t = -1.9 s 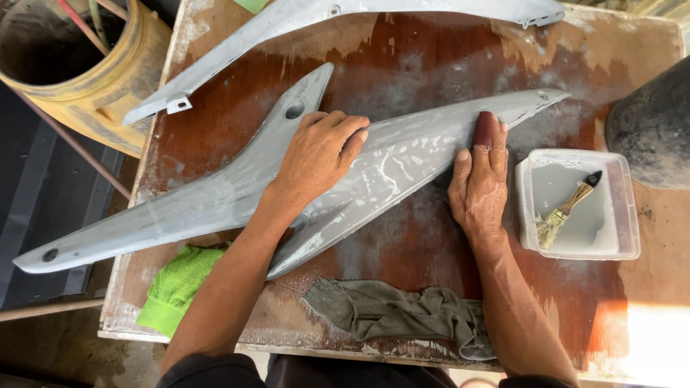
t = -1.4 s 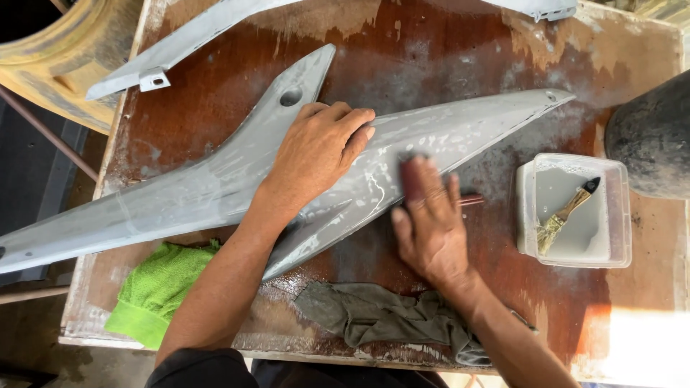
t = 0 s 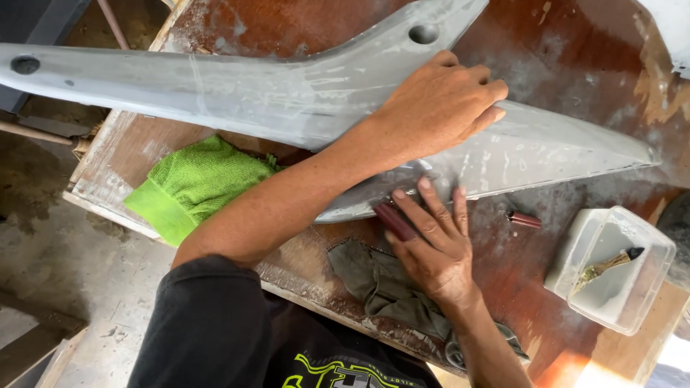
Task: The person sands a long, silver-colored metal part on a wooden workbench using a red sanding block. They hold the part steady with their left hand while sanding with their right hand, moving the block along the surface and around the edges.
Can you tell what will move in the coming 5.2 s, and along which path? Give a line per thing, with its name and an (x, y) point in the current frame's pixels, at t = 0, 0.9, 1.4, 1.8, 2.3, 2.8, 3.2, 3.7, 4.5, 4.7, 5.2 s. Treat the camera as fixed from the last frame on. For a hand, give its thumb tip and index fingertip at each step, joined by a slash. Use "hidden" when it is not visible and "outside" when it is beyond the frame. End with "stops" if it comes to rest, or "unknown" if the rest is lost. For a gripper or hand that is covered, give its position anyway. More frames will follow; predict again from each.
long silver-gray forked panel: (377, 110) (385, 112) (386, 112) (388, 107) stops
dark red sanding block: (396, 221) (408, 218) (408, 219) (404, 221) (390, 224) (367, 227) (366, 228) (363, 229) (369, 226) (408, 218) (404, 214)
left hand: (493, 108)/(482, 105) (498, 109)/(484, 107) (499, 107)/(487, 104) (501, 105)/(490, 102) (508, 109)/(502, 98) (502, 106)/(495, 98) stops
right hand: (392, 230)/(389, 227) (407, 224)/(398, 213) (407, 226)/(399, 217) (405, 226)/(396, 220) (385, 222)/(376, 217) (368, 231)/(356, 218) (363, 229)/(354, 220) (366, 231)/(352, 221) (370, 228)/(356, 216) (408, 223)/(397, 211) (400, 217)/(396, 212)

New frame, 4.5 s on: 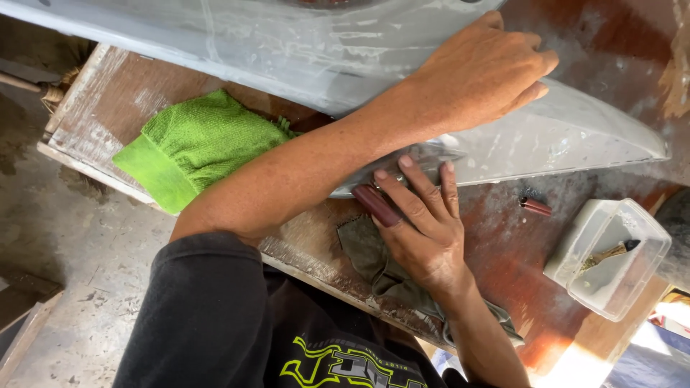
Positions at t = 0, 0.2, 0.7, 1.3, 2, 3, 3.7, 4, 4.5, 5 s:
long silver-gray forked panel: (410, 73) (412, 74) (410, 73) (404, 77) (403, 76) (393, 74) stops
dark red sanding block: (376, 205) (417, 198) (413, 194) (379, 198) (428, 190) (435, 188) (476, 176) (487, 174) (444, 186) (425, 193)
left hand: (535, 85)/(525, 76) (538, 83)/(528, 75) (536, 82)/(528, 74) (533, 81)/(520, 78) (531, 87)/(523, 77) (526, 84)/(513, 76) (522, 81)/(503, 68) (514, 76)/(488, 40) (514, 72)/(500, 2) (516, 74)/(501, 3)
right hand: (376, 206)/(364, 193) (416, 203)/(408, 191) (408, 196)/(406, 191) (379, 206)/(371, 190) (415, 194)/(412, 194) (424, 192)/(424, 182) (459, 188)/(455, 186) (469, 186)/(473, 167) (431, 191)/(426, 187) (416, 198)/(413, 192)

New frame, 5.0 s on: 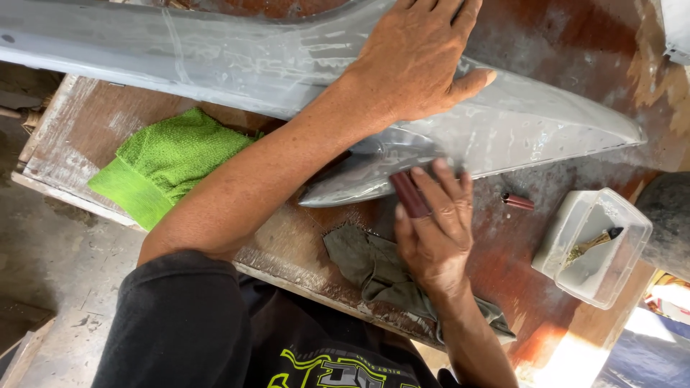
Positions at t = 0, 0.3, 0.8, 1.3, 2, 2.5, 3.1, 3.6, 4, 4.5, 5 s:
long silver-gray forked panel: (374, 82) (372, 83) (380, 83) (379, 83) (382, 82) (379, 85) (382, 81) (399, 82) (407, 85) (410, 89) (418, 90)
dark red sanding block: (410, 194) (436, 184) (422, 184) (448, 176) (420, 189) (460, 176) (486, 169) (474, 168) (470, 169) (454, 177) (468, 176)
left hand: (490, 71)/(470, 2) (490, 70)/(465, 11) (434, 120)/(459, 30) (415, 145)/(454, 51) (407, 131)/(455, 53) (405, 135)/(450, 55) (410, 130)/(455, 49) (430, 138)/(459, 57) (438, 140)/(463, 58) (431, 136)/(461, 58) (432, 139)/(465, 59)
right hand: (402, 200)/(398, 193) (421, 190)/(417, 195) (411, 195)/(408, 187) (441, 182)/(434, 192) (413, 195)/(410, 189) (451, 185)/(447, 212) (467, 173)/(471, 172) (460, 179)/(468, 159) (458, 179)/(459, 172) (446, 190)/(446, 185) (461, 188)/(459, 180)

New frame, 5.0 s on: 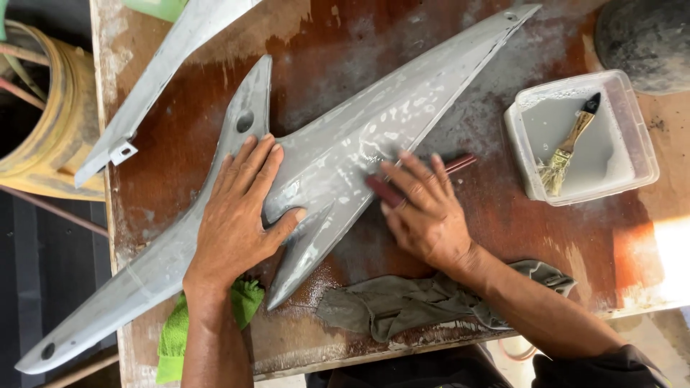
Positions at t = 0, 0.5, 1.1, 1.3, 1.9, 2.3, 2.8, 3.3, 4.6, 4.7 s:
long silver-gray forked panel: (264, 199) (264, 202) (261, 205) (260, 207) (260, 207) (259, 208) (256, 209) (254, 208) (261, 217) (260, 217)
dark red sanding block: (385, 191) (396, 162) (369, 195) (387, 164) (372, 179) (372, 173) (357, 186) (352, 177) (403, 130) (461, 116)
left hand: (306, 212)/(280, 151) (307, 212)/(278, 150) (304, 215)/(274, 151) (303, 215)/(274, 152) (304, 217)/(274, 153) (303, 217)/(273, 153) (303, 220)/(273, 156) (301, 219)/(272, 155) (307, 215)/(287, 162) (330, 215)/(317, 163)
right hand: (387, 204)/(381, 199) (397, 177)/(392, 171) (371, 213)/(364, 207) (388, 181)/(383, 170) (374, 199)/(378, 209) (371, 193)/(373, 198) (362, 204)/(363, 201) (352, 199)/(367, 213) (398, 154)/(398, 145) (451, 143)/(455, 150)

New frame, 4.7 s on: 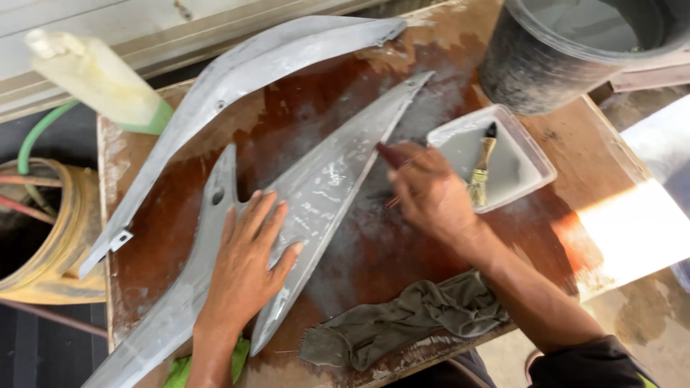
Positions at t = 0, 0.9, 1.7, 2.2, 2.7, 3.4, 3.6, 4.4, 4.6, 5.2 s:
long silver-gray forked panel: (243, 259) (241, 249) (241, 249) (237, 242) (234, 241) (235, 241) (234, 242) (234, 242) (231, 243) (227, 246)
dark red sanding block: (390, 155) (460, 154) (480, 130) (327, 199) (331, 218) (336, 185) (339, 177) (334, 169) (338, 150) (321, 162)
left hand: (299, 248)/(283, 207) (458, 184)/(445, 168) (445, 172)/(446, 165) (298, 206)/(293, 175) (303, 211)/(293, 175) stops
right hand: (386, 176)/(394, 181) (461, 165)/(466, 166) (482, 144)/(472, 135) (329, 216)/(335, 211) (331, 230)/(326, 219) (333, 199)/(329, 189) (336, 191)/(333, 180) (332, 184)/(334, 182) (336, 166)/(341, 166) (322, 178)/(335, 186)

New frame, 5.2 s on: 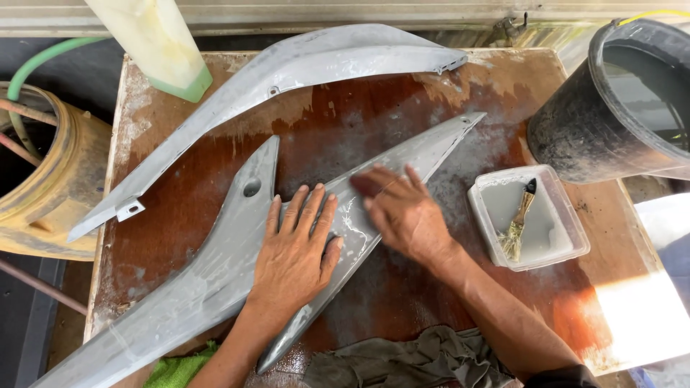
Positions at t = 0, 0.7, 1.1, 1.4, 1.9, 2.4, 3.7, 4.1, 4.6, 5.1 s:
dark red sanding block: (365, 184) (356, 173) (366, 163) (401, 144) (395, 163) (384, 175) (408, 162) (367, 183) (374, 181) (356, 191)
left hand: (338, 239)/(332, 197) (338, 239)/(331, 198) (337, 240)/(332, 199) (336, 240)/(330, 199) (336, 240)/(330, 199) (335, 242)/(331, 201) (338, 240)/(329, 198) (337, 230)/(317, 193) stops
right hand: (364, 203)/(374, 212) (356, 188)/(363, 195) (367, 179)/(373, 187) (396, 155)/(405, 165) (387, 178)/(394, 188) (378, 191)/(382, 199) (402, 180)/(400, 163) (362, 200)/(360, 196) (370, 193)/(372, 189) (353, 204)/(353, 203)

